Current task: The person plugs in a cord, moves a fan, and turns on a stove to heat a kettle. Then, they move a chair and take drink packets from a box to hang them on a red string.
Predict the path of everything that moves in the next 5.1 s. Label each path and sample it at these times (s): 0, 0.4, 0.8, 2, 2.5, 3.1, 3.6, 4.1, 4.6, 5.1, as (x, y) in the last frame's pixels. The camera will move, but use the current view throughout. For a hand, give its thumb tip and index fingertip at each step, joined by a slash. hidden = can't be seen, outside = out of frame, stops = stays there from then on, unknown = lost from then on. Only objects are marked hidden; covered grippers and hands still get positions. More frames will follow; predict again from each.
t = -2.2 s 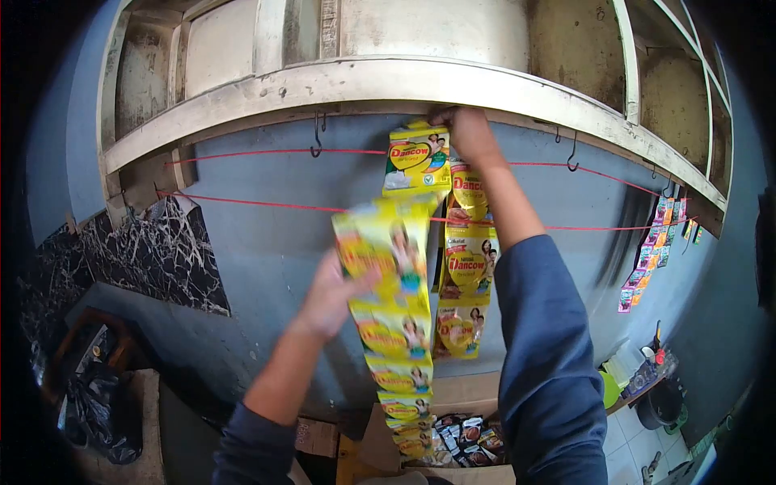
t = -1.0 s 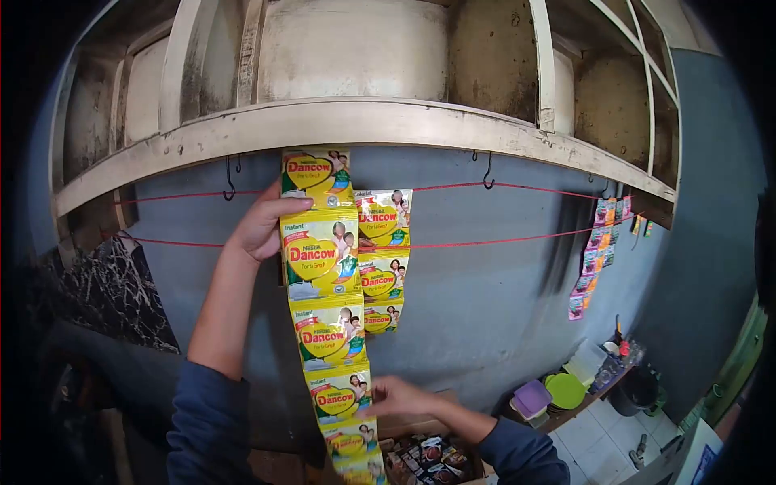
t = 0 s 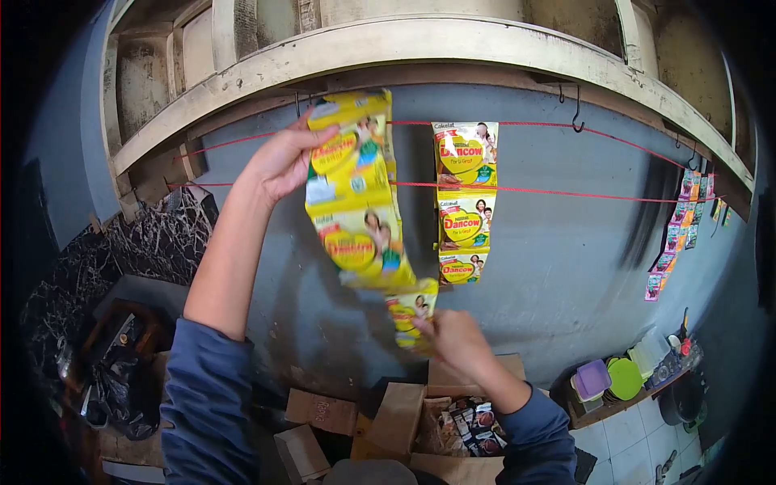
yellow Dancow Instant sachet strip: (360, 218) (372, 146) (359, 164) (383, 208) (376, 251) (329, 232) (377, 268) (359, 228) (360, 266) (360, 266)
yellow Dancow Cokelat sachet strip: (464, 212) (464, 212) (464, 212) (464, 212) (468, 239) (403, 234) (423, 244) stops
red string: (415, 122) (415, 122) (415, 122) (415, 122) (406, 136) (358, 142) (320, 143) (319, 126) (409, 129) hidden
left hand: (334, 131)/(339, 110) (331, 88)/(352, 87) (340, 81)/(350, 82) (362, 130)/(337, 90) (350, 164)/(320, 135) (306, 166)/(287, 154) (318, 164)/(309, 150) (296, 129)/(298, 128) (290, 214)/(279, 191) (384, 407)/(379, 392)
right hand: (415, 321)/(428, 328) (433, 197)/(432, 179) (403, 182)/(403, 173) (434, 160)/(430, 148) (464, 150)/(484, 155) (405, 157)/(430, 154) (322, 154)/(328, 138) (315, 126)/(322, 124) (488, 190)/(499, 178) (482, 434)/(485, 427)

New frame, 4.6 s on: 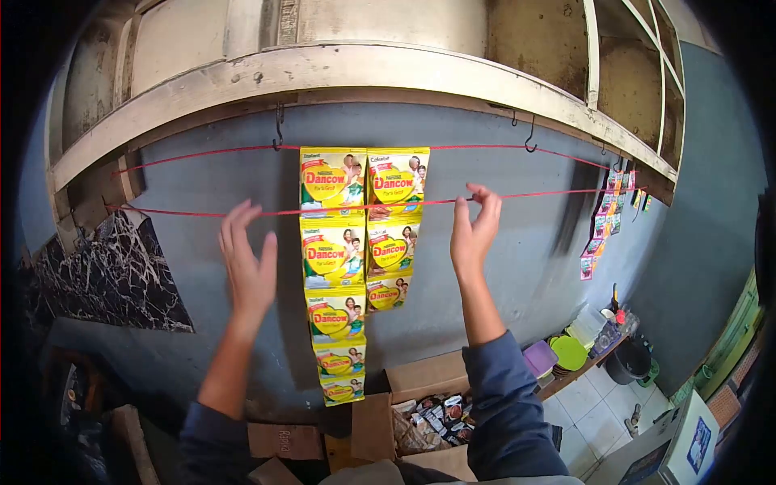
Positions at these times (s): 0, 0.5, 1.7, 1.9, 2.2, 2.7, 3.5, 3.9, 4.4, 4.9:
black Chocolatos sachet strip: (446, 416) (446, 416) (443, 419) (444, 415) (447, 418) (477, 403) (467, 430) (468, 452) (405, 462) (270, 478)
beige Creamy Latte sachet strip: (415, 430) (415, 430) (430, 442) (428, 442) (432, 437) (429, 420) (430, 428) (421, 457) (352, 453) (247, 448)
left hand: (269, 236)/(255, 211) (365, 421)/(356, 409) (419, 455)/(422, 442) (417, 456)/(416, 450) (418, 440)/(412, 435) (415, 406)/(408, 409) (419, 403)/(409, 403) (390, 416)/(413, 417) (341, 449)/(359, 454) (234, 435)/(254, 437)
right hand: (462, 204)/(471, 193) (462, 424)/(463, 418) (451, 433)/(464, 422) (454, 429)/(462, 424) (464, 417)/(465, 416) (490, 379)/(491, 383) (438, 415)/(435, 417) (431, 443)/(428, 441) (365, 443)/(362, 443) (252, 465)/(268, 462)

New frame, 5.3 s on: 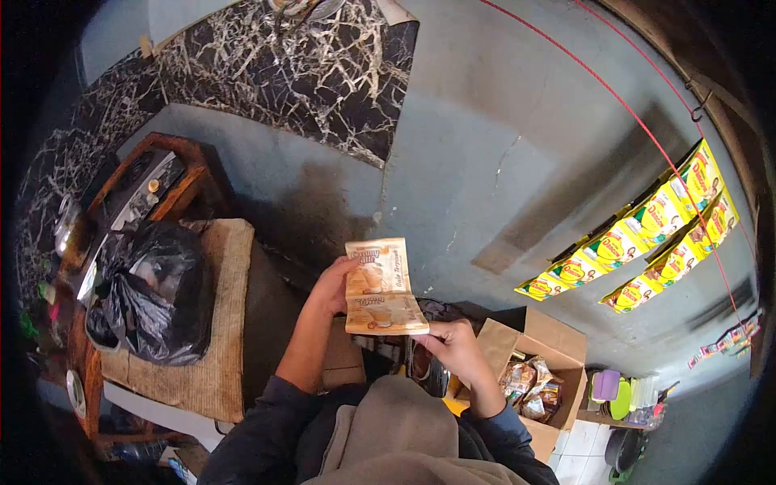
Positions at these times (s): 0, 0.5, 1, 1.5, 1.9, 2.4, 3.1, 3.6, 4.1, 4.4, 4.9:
black Chocolatos sachet strip: (424, 361) (467, 332) (519, 281) (600, 270) (622, 213) (613, 262) (716, 211) (727, 236) (751, 286) (731, 272) (708, 285)
beige Creamy Latte sachet strip: (381, 289) (412, 261) (455, 216) (429, 259) (539, 322) (547, 324) (705, 295) (721, 306) (706, 304) (696, 298) (708, 289)
left hand: (358, 259)/(366, 257) (406, 242)/(408, 220) (444, 171)/(435, 137) (385, 160)/(401, 154) (562, 263)/(564, 263) (570, 311)/(574, 310) (725, 240)/(727, 236) (755, 232)/(758, 244) (746, 223)/(748, 236) (740, 221)/(737, 225) (742, 237)/(735, 238)
right hand: (418, 336)/(414, 327) (501, 289)/(491, 288) (614, 229)/(617, 208) (661, 175)/(670, 137) (665, 188)/(688, 153) (663, 232)/(665, 210) (747, 192)/(742, 195) (720, 295)/(710, 289) (751, 329)/(751, 328) (731, 287)/(730, 280) (729, 249)/(727, 251)

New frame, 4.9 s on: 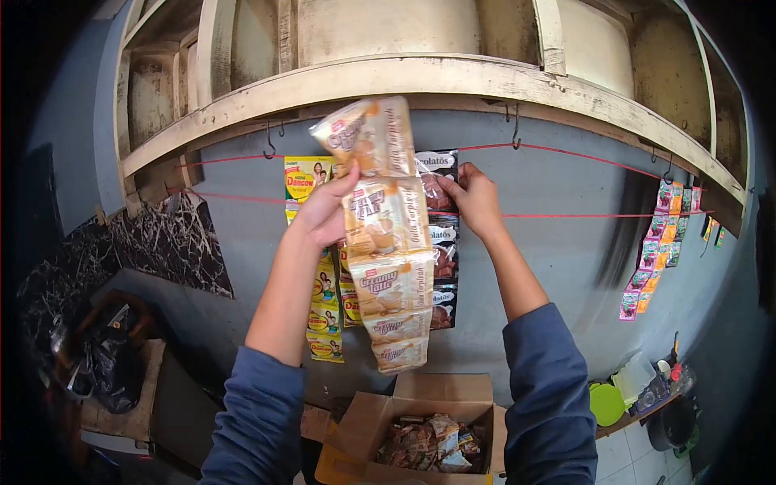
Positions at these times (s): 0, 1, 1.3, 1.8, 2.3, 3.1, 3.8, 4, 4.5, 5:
black Chocolatos sachet strip: (441, 236) (419, 232) stops
beige Creamy Latte sachet strip: (388, 242) (214, 267) (212, 231) (206, 226) (224, 204) (219, 185) (226, 219) (216, 226) (223, 228) (197, 229)
left hand: (358, 164)/(386, 171) (196, 247)/(221, 245) (177, 219)/(188, 211) (180, 148)/(190, 143) (181, 153)/(187, 149) (188, 161)/(193, 156) (200, 158)/(204, 152) (201, 157)/(203, 153) (187, 218)/(178, 209) (194, 239)/(193, 229)
right hand: (442, 179)/(456, 183) (213, 201)/(201, 194) (261, 143)/(266, 136) (207, 262)/(217, 247) (227, 220)/(231, 218) (234, 188)/(227, 176) (247, 187)/(263, 184) (225, 175)/(238, 179) (216, 180)/(228, 176) (192, 185)/(210, 173)

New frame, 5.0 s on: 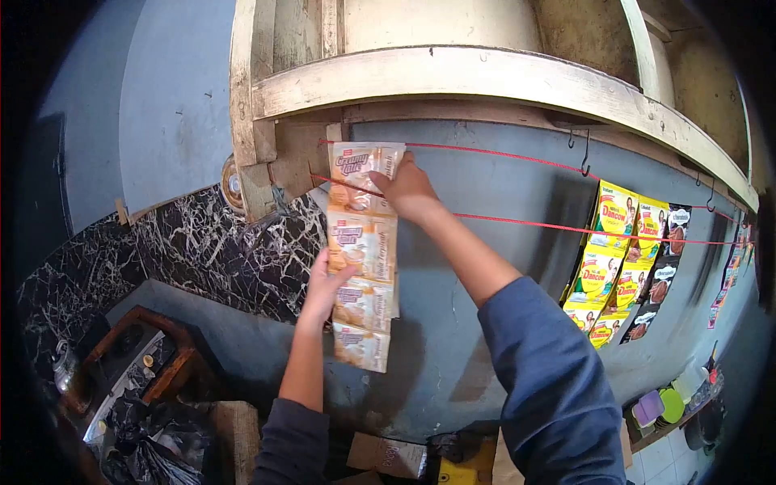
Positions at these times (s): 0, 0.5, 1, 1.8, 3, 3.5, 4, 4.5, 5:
White Koffie sachet strip: hidden hidden (580, 439) (582, 441) (584, 449) (621, 423) (610, 455) (603, 430) (548, 382)
brown Anget Sari sachet strip: hidden hidden (554, 463) (555, 462) (558, 469) (582, 462) (589, 448) (594, 438) (595, 459)
left hand: (356, 265)/(347, 248) (336, 285)/(320, 270) (482, 437)/(471, 429) (558, 468)/(553, 457) (567, 473)/(548, 479) (587, 447)/(586, 450) (600, 428)/(601, 427) (610, 457)/(610, 440) (550, 424)/(564, 398)
right hand: (375, 175)/(402, 163) (425, 334)/(426, 316) (568, 483)/(579, 471) (584, 444)/(589, 439) (587, 459)/(587, 458) (631, 416)/(630, 410) (624, 458)/(625, 459) (640, 385)/(616, 396) (605, 343)/(583, 330)

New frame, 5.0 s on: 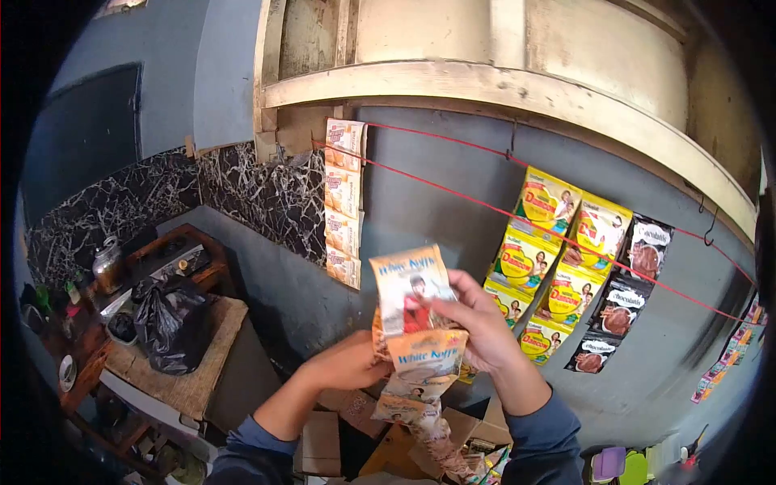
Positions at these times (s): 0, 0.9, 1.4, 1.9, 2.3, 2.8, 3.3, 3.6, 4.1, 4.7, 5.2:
White Koffie sachet strip: (420, 333) (470, 234) (491, 210) (488, 216) (499, 226) (469, 233) (477, 229) (479, 226) (488, 213) (476, 157) (468, 150)
brown Anget Sari sachet strip: (430, 436) (368, 292) (351, 264) (363, 274) (377, 294) (362, 293) (371, 279) (373, 270) (377, 251) (386, 239) (380, 233)
left hand: (395, 364)/(415, 348) (364, 235)/(385, 229) (342, 168)/(368, 168) (351, 196)/(384, 194) (374, 218)/(416, 226) (359, 225)/(402, 228) (371, 202)/(403, 203) unknown
right hand: (437, 297)/(429, 281) (464, 108)/(461, 111) (488, 107)/(491, 113) (479, 114)/(489, 118) (479, 139)/(487, 148) (452, 164)/(478, 151) (460, 150)/(485, 143) (438, 237)/(461, 229) (456, 252)/(464, 243) (471, 181)/(472, 157) (463, 167)/(455, 148)

